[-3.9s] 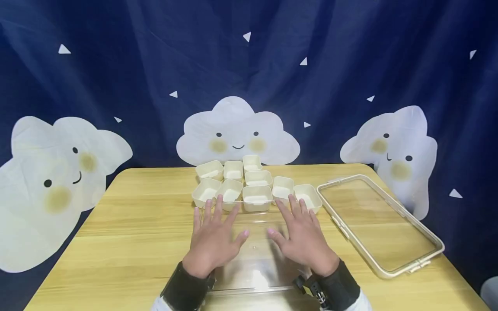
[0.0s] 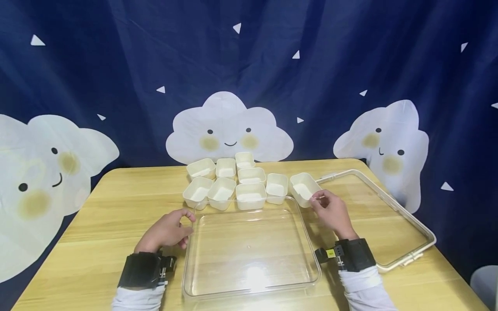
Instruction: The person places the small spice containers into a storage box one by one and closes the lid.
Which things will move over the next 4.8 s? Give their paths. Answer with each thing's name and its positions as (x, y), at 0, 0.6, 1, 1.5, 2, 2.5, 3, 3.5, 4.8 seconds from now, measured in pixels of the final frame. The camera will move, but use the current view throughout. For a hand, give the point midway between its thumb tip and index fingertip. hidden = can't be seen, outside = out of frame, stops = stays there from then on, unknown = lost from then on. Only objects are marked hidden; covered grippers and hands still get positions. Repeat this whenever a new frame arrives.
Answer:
small cream plastic container: (304, 189) (305, 188) (302, 188) (296, 193) (292, 197) (287, 202) (286, 207) (285, 209) (282, 217)
right hand: (312, 200) (313, 199) (311, 202) (306, 207) (304, 212) (301, 218) (300, 222) (299, 223) (295, 225)

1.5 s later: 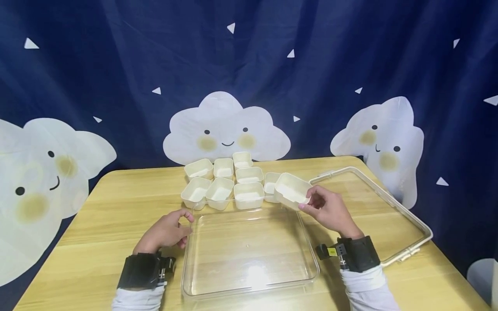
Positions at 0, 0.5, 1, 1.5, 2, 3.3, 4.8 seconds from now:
small cream plastic container: (293, 191) (289, 196) (284, 201) (283, 205) (283, 208) (279, 216) (278, 212)
right hand: (303, 205) (301, 210) (298, 216) (298, 221) (297, 221) (293, 223) (291, 221)

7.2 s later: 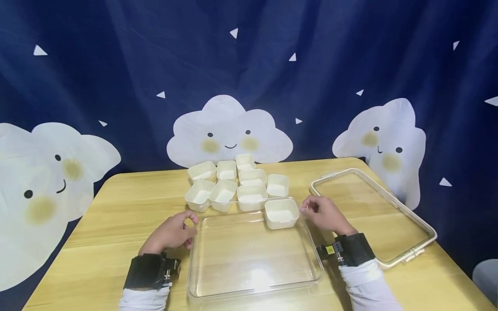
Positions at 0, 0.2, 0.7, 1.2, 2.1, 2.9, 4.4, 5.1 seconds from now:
small cream plastic container: (278, 187) (278, 187) (278, 187) (278, 187) (281, 188) (291, 189) (300, 183) (302, 183)
right hand: (302, 212) (303, 205) (301, 190) (294, 194) (293, 195) (305, 188) (316, 180) (316, 181)

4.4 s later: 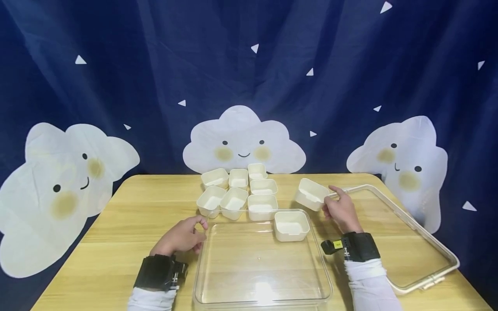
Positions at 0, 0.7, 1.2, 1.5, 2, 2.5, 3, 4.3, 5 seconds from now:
small cream plastic container: (312, 194) (314, 194) (315, 194) (315, 196) (313, 198) (309, 201) (304, 206) (302, 218) (302, 223)
right hand: (328, 193) (328, 193) (328, 194) (327, 195) (325, 198) (322, 200) (318, 203) (314, 209) (312, 210)

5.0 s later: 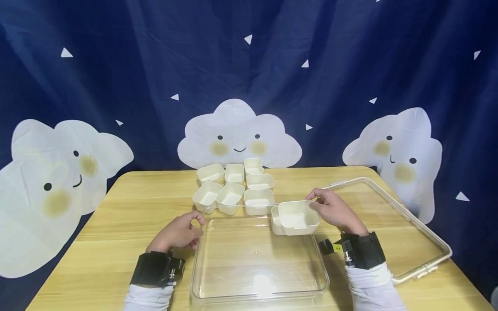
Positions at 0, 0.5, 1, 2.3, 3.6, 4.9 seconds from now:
small cream plastic container: (298, 218) (298, 218) (295, 224) (295, 239) stops
right hand: (307, 205) (308, 206) (306, 214) (306, 227) stops

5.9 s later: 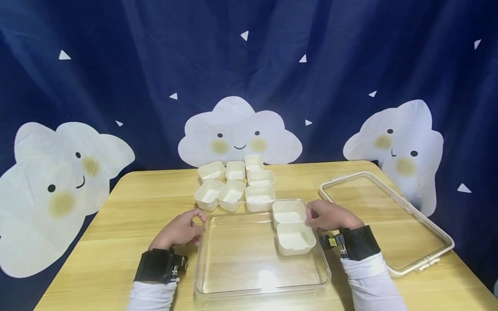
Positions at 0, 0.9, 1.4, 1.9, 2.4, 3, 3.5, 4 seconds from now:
left hand: (203, 227) (202, 227) (202, 226) (203, 227) (204, 225) (204, 214) stops
right hand: (307, 224) (304, 205) (293, 195) (282, 185) (276, 188) (272, 192) stops

